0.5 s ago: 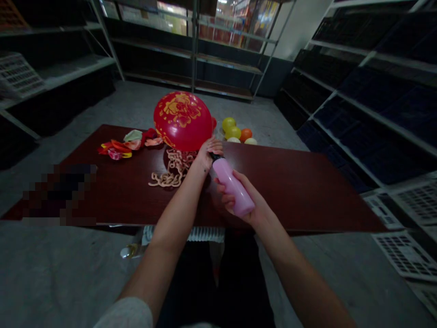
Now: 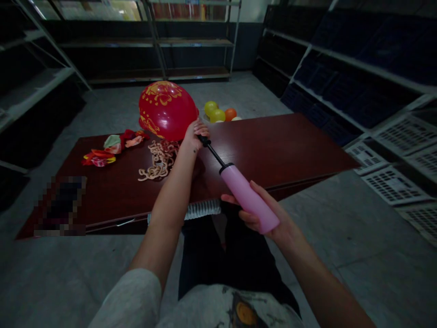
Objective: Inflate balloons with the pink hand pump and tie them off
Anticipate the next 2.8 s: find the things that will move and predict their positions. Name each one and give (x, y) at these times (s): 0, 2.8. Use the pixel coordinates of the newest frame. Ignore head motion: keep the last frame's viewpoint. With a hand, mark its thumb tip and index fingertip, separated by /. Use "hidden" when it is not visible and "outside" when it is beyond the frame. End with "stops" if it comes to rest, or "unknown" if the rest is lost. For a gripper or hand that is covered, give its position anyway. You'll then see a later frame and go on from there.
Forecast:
pink hand pump: (246, 195) (205, 151)
right hand: (245, 180)/(225, 192) (212, 153)/(207, 145)

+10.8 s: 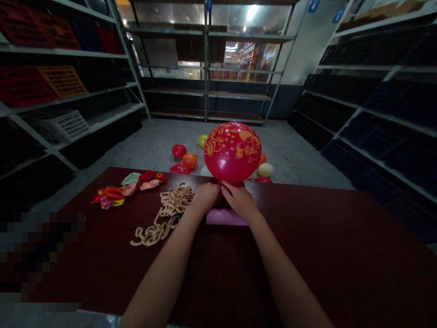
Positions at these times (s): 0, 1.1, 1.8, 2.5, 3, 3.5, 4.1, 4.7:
red balloon with gold print: (232, 153) (250, 148) (249, 148) (221, 134) (214, 134) (219, 136) (215, 141) (215, 139)
beige balloon tie: hidden (215, 198) (229, 166) (225, 168) (222, 169) (228, 169) (236, 164) (232, 152)
left hand: (218, 194)/(217, 193) (210, 190)/(215, 188) (229, 160)/(225, 162) (230, 164)/(236, 163) (221, 160)/(226, 158) (223, 161)/(225, 154) (226, 166)/(227, 159) (227, 159)/(227, 158)
right hand: (222, 188)/(218, 183) (234, 179)/(231, 179) (235, 178)/(232, 177) (218, 167)/(215, 169) (215, 168)/(212, 171) (217, 166)/(215, 170) (226, 166)/(227, 162) (231, 147)/(221, 155)

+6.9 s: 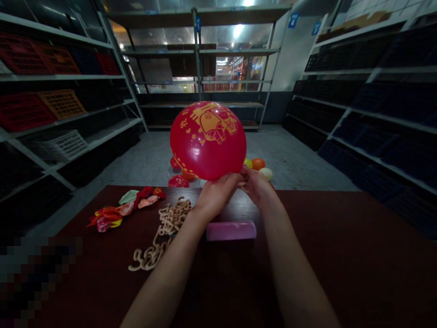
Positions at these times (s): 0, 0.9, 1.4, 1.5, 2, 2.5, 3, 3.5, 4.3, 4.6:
red balloon with gold print: (208, 140) (223, 152) (224, 158) (226, 159) (226, 155) (224, 154) (229, 156) (219, 157) (229, 163) (227, 164)
beige balloon tie: hidden (228, 170) (224, 170) (225, 170) (230, 174) (223, 166) (222, 163) (224, 165) (229, 171) (227, 172)
right hand: (239, 165)/(240, 173) (234, 169)/(232, 172) (229, 177)/(227, 176) (228, 173)/(227, 175) (225, 172)/(226, 175) (221, 172)/(221, 174) (228, 167)/(229, 169) (230, 165)/(229, 167) (229, 171)/(224, 175) (230, 170)/(226, 173)

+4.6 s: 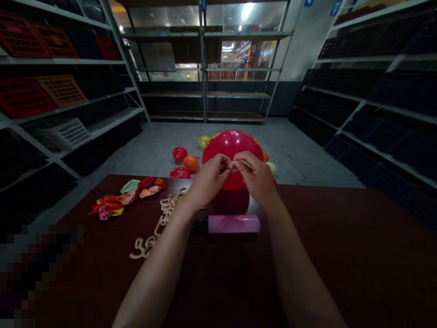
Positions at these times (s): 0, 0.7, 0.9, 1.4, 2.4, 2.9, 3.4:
red balloon with gold print: (233, 155) (231, 148) (230, 149) (226, 141) (235, 133) (252, 127) (232, 145)
beige balloon tie: (232, 164) (233, 161) (231, 163) (236, 161) (205, 160) (223, 161) (211, 162)
left hand: (235, 170)/(231, 169) (231, 167)/(229, 163) (230, 170)/(227, 165) (236, 162)/(233, 161) (197, 139)/(200, 153) (225, 149)/(216, 151) (206, 151)/(196, 158)
right hand: (236, 161)/(231, 165) (237, 158)/(231, 162) (235, 160)/(229, 164) (238, 159)/(235, 162) (214, 170)/(215, 176) (226, 163)/(227, 172) (220, 170)/(222, 179)

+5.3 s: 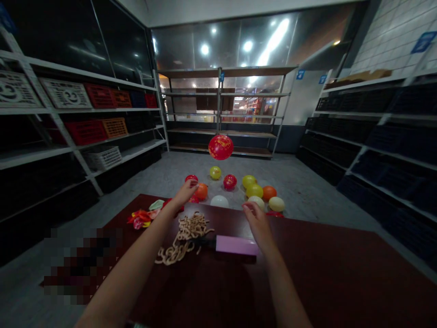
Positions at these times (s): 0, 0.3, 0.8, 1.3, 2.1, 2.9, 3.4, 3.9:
pink hand pump: (233, 245) (230, 243) (236, 253) (237, 252) (250, 287) (244, 290) (240, 313) (239, 311)
peach-pink deflated balloon: (171, 210) (171, 210) (171, 210) (175, 211) (206, 273) (221, 208) (209, 220) (213, 215)
left hand: (198, 185)/(199, 183) (164, 206)/(166, 204) (164, 218)/(169, 210) (174, 204)/(172, 206) (206, 271)/(208, 271) (209, 208)/(210, 211) (205, 212)/(211, 209) (211, 210)/(215, 205)
right hand: (244, 205)/(241, 206) (229, 246)/(227, 230) (228, 256)/(227, 241) (227, 251)/(231, 237) (252, 263)/(238, 267) (248, 265)/(234, 271) (236, 279)/(222, 288) (235, 277)/(221, 286)

